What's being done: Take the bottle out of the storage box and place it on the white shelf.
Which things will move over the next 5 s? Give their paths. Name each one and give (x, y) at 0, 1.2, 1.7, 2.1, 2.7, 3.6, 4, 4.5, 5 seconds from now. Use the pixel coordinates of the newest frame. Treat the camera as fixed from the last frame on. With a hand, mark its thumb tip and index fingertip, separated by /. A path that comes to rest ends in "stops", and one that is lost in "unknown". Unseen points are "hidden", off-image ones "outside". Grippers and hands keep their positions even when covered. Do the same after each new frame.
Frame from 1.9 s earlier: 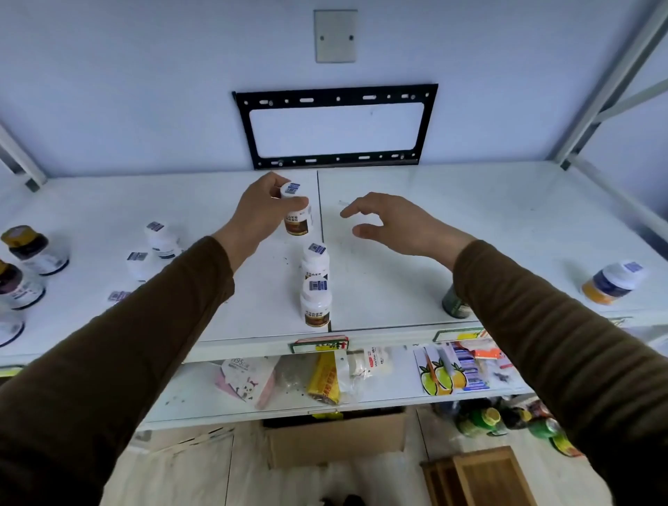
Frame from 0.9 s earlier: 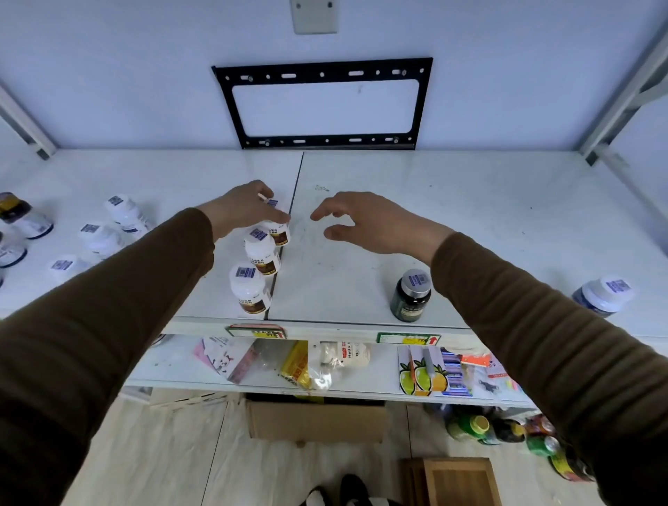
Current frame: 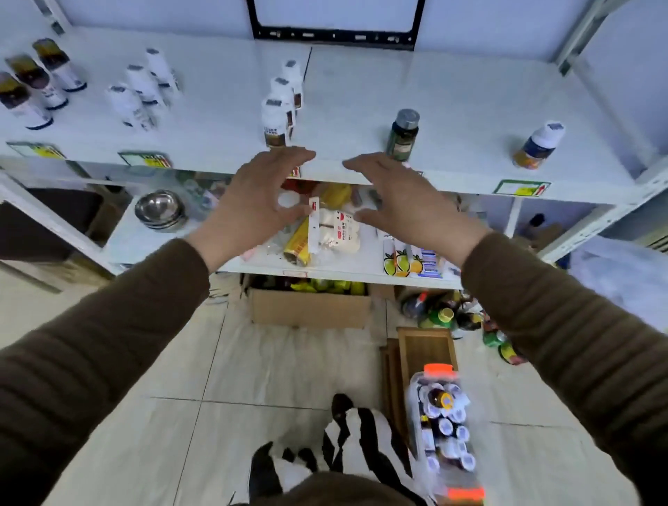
white bottle with brown label: hidden (454, 452) (454, 452) (460, 452) (459, 439) (456, 409) (553, 397) (535, 418) (260, 446)
white bottle with blue label: hidden (456, 404) (456, 404) (452, 407) (468, 412) (511, 375) (629, 357) (624, 381) (362, 394)
left hand: (308, 208)/(310, 156) (458, 480)/(441, 436) (469, 464)/(456, 434) (465, 464)/(460, 440) (449, 465)/(454, 446) (468, 411)/(449, 395) (618, 391)/(543, 372) (591, 412)/(529, 388) (269, 439)/(250, 409)
right hand: (357, 213)/(347, 163) (503, 428)/(488, 399) (495, 413)/(477, 388) (470, 407)/(458, 393) (478, 412)/(466, 398) (528, 366)/(503, 343) (664, 338)/(633, 319) (656, 352)/(623, 337) (381, 359)/(337, 340)

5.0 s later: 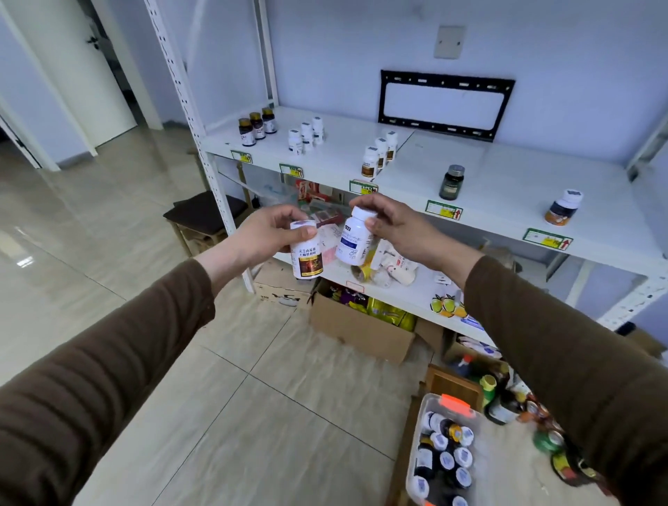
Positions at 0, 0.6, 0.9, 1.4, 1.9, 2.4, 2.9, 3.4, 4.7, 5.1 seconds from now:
white bottle with brown label: (306, 250) (279, 179) (273, 152) (286, 112) (298, 98) (300, 96) (304, 91) (340, 99) (401, 130) (398, 133)
white bottle with blue label: (356, 237) (321, 186) (308, 157) (324, 117) (334, 121) stops
left hand: (313, 232)/(308, 230) (289, 163)/(284, 165) (279, 138)/(276, 137) (289, 100)/(288, 101) (301, 88)/(300, 89) (303, 87)/(301, 89) (309, 83)/(309, 83) (347, 91)/(347, 91) (407, 127)/(402, 123) (402, 133)/(397, 128)
right hand: (368, 220)/(352, 207) (327, 170)/(318, 162) (314, 142)/(305, 134) (328, 105)/(323, 100) (339, 113)/(333, 110) (336, 119)/(325, 115) (338, 108)/(331, 103) (372, 114)/(366, 112) (425, 133)/(421, 131) (426, 132)/(422, 132)

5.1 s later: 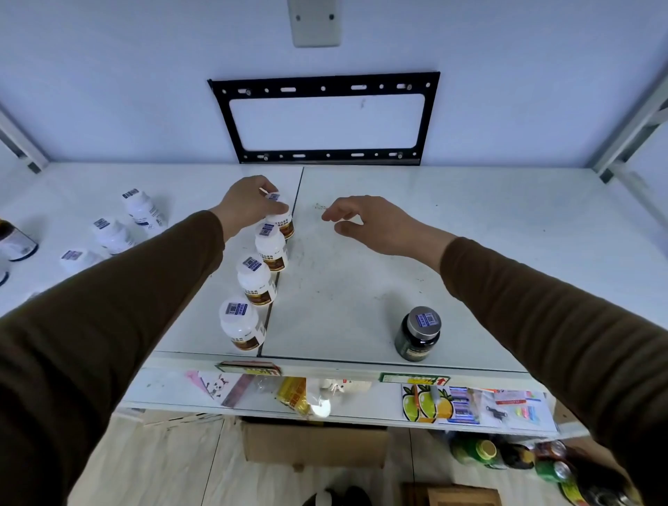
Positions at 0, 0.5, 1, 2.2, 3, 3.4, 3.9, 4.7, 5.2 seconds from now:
left hand: (287, 210)/(275, 198) (274, 190)/(260, 165) (227, 289)/(228, 234) outside outside outside outside outside outside
right hand: (336, 225)/(326, 221) (332, 226)/(324, 213) (311, 309)/(305, 266) outside outside outside outside outside outside

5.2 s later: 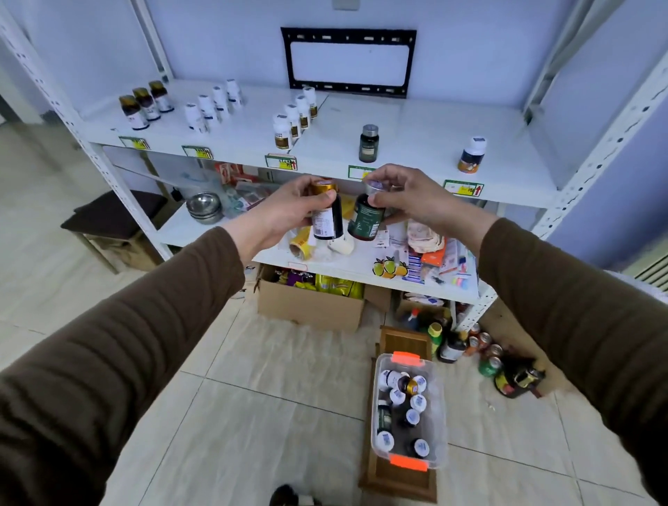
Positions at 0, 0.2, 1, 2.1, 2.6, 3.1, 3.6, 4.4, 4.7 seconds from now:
dark bottle with gold cap and white label: (326, 211) (295, 192) (323, 115) (353, 92) (352, 89) (354, 77) (323, 65) (170, 38) (158, 42)
dark green bottle with silver cap: (367, 213) (335, 200) (367, 126) (374, 127) stops
left hand: (334, 197)/(333, 189) (309, 180)/(311, 177) (337, 118)/(336, 113) (361, 95)/(360, 93) (361, 91)/(357, 90) (366, 70)/(356, 76) (337, 60)/(329, 64) (184, 46)/(181, 40) (169, 45)/(166, 42)
right hand: (370, 200)/(365, 186) (340, 187)/(337, 174) (376, 120)/(370, 109) (379, 127)/(367, 116) (375, 129)/(366, 120) (372, 100)/(372, 94) (346, 88)/(347, 81) (214, 65)/(216, 62) (196, 69)/(198, 66)

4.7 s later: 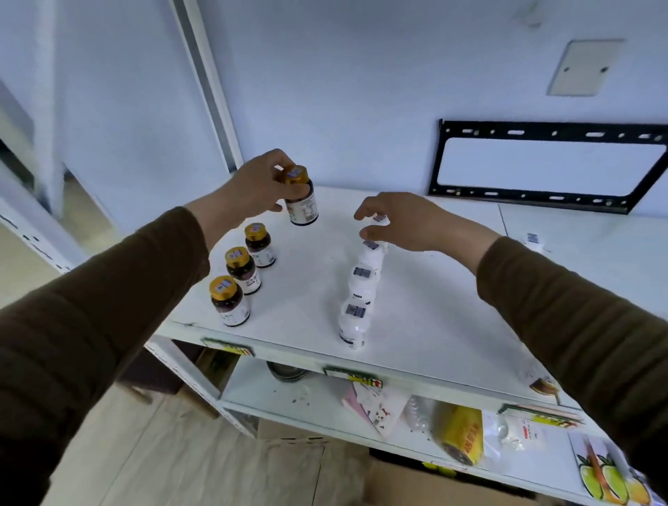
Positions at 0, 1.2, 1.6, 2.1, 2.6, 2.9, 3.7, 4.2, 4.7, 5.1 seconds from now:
dark bottle with gold cap and white label: (300, 196) (277, 225) (273, 222) stops
left hand: (305, 189)/(294, 177) (280, 224)/(276, 208) (296, 190)/(296, 168) (468, 293)/(495, 255) outside outside outside outside outside outside
right hand: (360, 233)/(356, 221) (303, 222)/(307, 214) (317, 223)/(324, 206) (494, 330)/(509, 289) outside outside outside outside outside outside

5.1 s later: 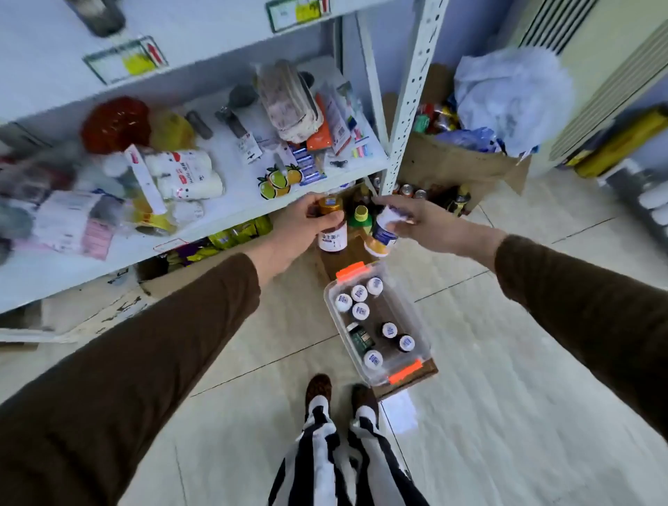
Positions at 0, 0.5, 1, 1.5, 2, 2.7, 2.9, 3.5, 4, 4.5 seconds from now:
dark bottle with gold cap and white label: (332, 224) (116, 28) outside outside outside outside outside outside outside outside
white bottle with blue and orange label: (385, 231) (266, 25) outside outside outside outside outside outside outside hidden
left hand: (345, 216)/(336, 206) (138, 3)/outside outside outside outside outside outside outside outside outside
right hand: (389, 224)/(375, 201) outside outside outside outside outside outside outside outside outside

